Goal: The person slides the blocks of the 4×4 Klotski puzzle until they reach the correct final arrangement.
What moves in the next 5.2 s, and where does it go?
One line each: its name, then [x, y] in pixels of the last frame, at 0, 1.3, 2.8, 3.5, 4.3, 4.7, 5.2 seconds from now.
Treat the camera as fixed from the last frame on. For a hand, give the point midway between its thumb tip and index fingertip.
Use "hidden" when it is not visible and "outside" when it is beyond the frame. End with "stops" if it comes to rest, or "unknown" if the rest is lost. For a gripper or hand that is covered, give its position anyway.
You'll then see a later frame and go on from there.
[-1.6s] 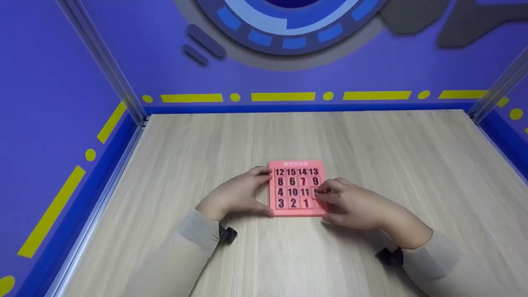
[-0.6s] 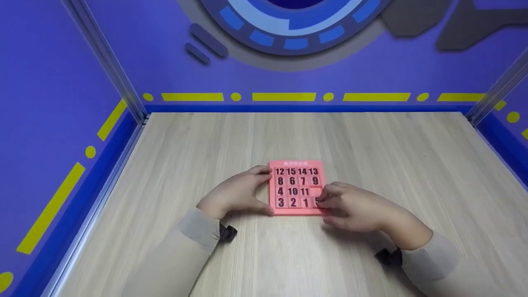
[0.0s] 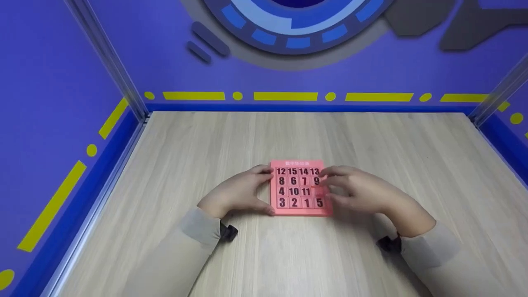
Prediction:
pink number 9 tile: [317, 181] [318, 185] [318, 192] stops
right hand: [326, 195] [323, 197] [321, 186] [322, 189] [307, 186] [310, 185] [316, 182]

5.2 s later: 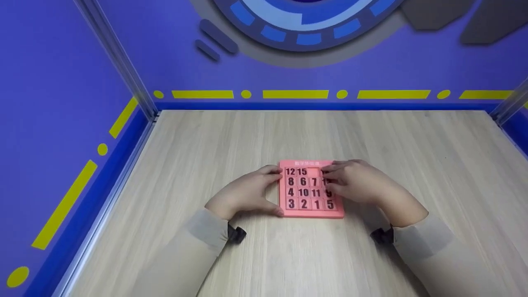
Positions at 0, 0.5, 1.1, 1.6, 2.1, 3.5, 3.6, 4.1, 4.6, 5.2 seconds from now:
pink number 15 tile: [302, 172] [302, 172] [303, 171] [308, 172] [314, 172] hidden hidden hidden [314, 172] [314, 172]
pink number 12 tile: [290, 172] [290, 172] [290, 172] [290, 172] [290, 172] [302, 172] stops
right hand: [326, 183] [323, 183] [307, 189] [312, 187] [317, 184] [303, 185] [305, 185] [307, 190] [300, 200] [300, 194]

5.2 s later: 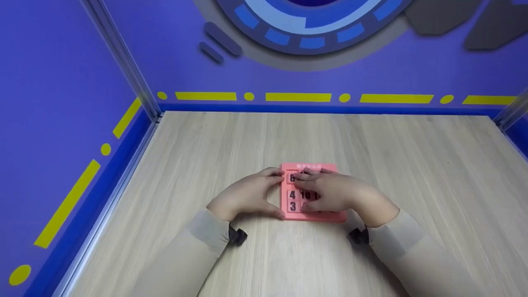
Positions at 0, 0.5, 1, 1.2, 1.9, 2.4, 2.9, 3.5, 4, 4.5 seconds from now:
pink number 4 tile: [292, 195] [292, 195] [292, 195] [292, 195] [293, 187] stops
pink number 3 tile: [293, 206] [293, 206] [293, 206] [293, 206] [293, 206] [293, 206] [292, 206] [293, 206] [293, 201] [293, 195]
right hand: [301, 197] [301, 190] [305, 210] [303, 218] [303, 208] [307, 215] [306, 236] [307, 230] [306, 223] [312, 215]

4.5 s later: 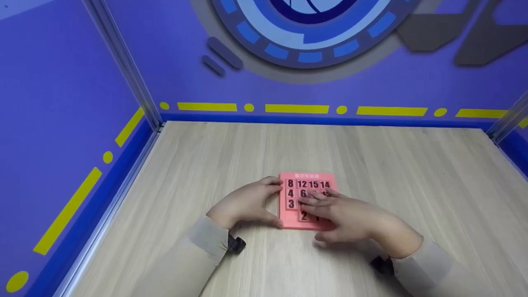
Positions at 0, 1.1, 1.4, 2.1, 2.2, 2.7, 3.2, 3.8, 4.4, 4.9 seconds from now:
pink number 5 tile: [330, 217] [330, 217] [330, 217] [330, 217] [330, 217] [330, 217] [330, 217] [330, 217] [320, 216] [318, 216]
pink number 2 tile: [304, 217] [298, 215] [293, 215] stops
pink number 1 tile: [318, 219] [318, 219] [318, 219] [318, 219] [318, 219] [316, 217] [304, 216] stops
right hand: [309, 224] [311, 237] [308, 240] [321, 231] [325, 232] [324, 237] [315, 241] [343, 233] [333, 236] [331, 233]

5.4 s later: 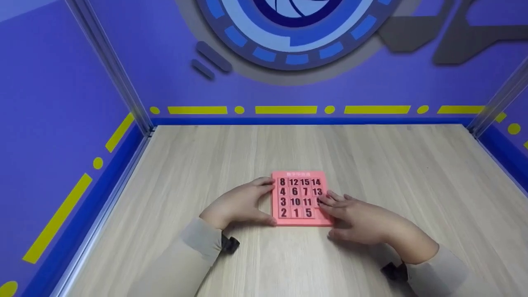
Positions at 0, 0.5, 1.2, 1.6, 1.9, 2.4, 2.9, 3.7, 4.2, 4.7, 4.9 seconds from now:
pink number 9 tile: [319, 201] [320, 203] [321, 209] [322, 212] stops
pink number 13 tile: [318, 191] [318, 191] [318, 191] [318, 191] [318, 192] [318, 193] [319, 201] stops
pink number 14 tile: [316, 182] [316, 182] [316, 182] [316, 182] [316, 182] [316, 182] [316, 182] [318, 184] [319, 189] [319, 194] [319, 194]
right hand: [325, 222] [326, 222] [327, 226] [329, 227] [325, 207] [324, 210] [326, 213] [324, 200] [326, 206] stops

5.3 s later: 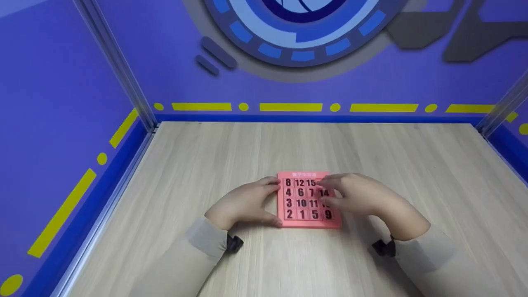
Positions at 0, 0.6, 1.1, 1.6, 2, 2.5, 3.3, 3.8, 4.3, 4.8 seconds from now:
pink number 15 tile: [311, 183] [312, 182] [322, 183] hidden hidden hidden hidden hidden hidden hidden
pink number 12 tile: [299, 183] [299, 183] [299, 183] [299, 183] [299, 182] [310, 182] [311, 183] hidden hidden hidden
pink number 8 tile: [288, 182] [288, 182] [288, 182] [288, 182] [288, 182] [288, 182] [288, 182] [288, 182] [299, 182] [299, 182]
right hand: [322, 194] [311, 197] [321, 195] [311, 198] [305, 200] [314, 199] [312, 195] [289, 200] [298, 198] [300, 199]

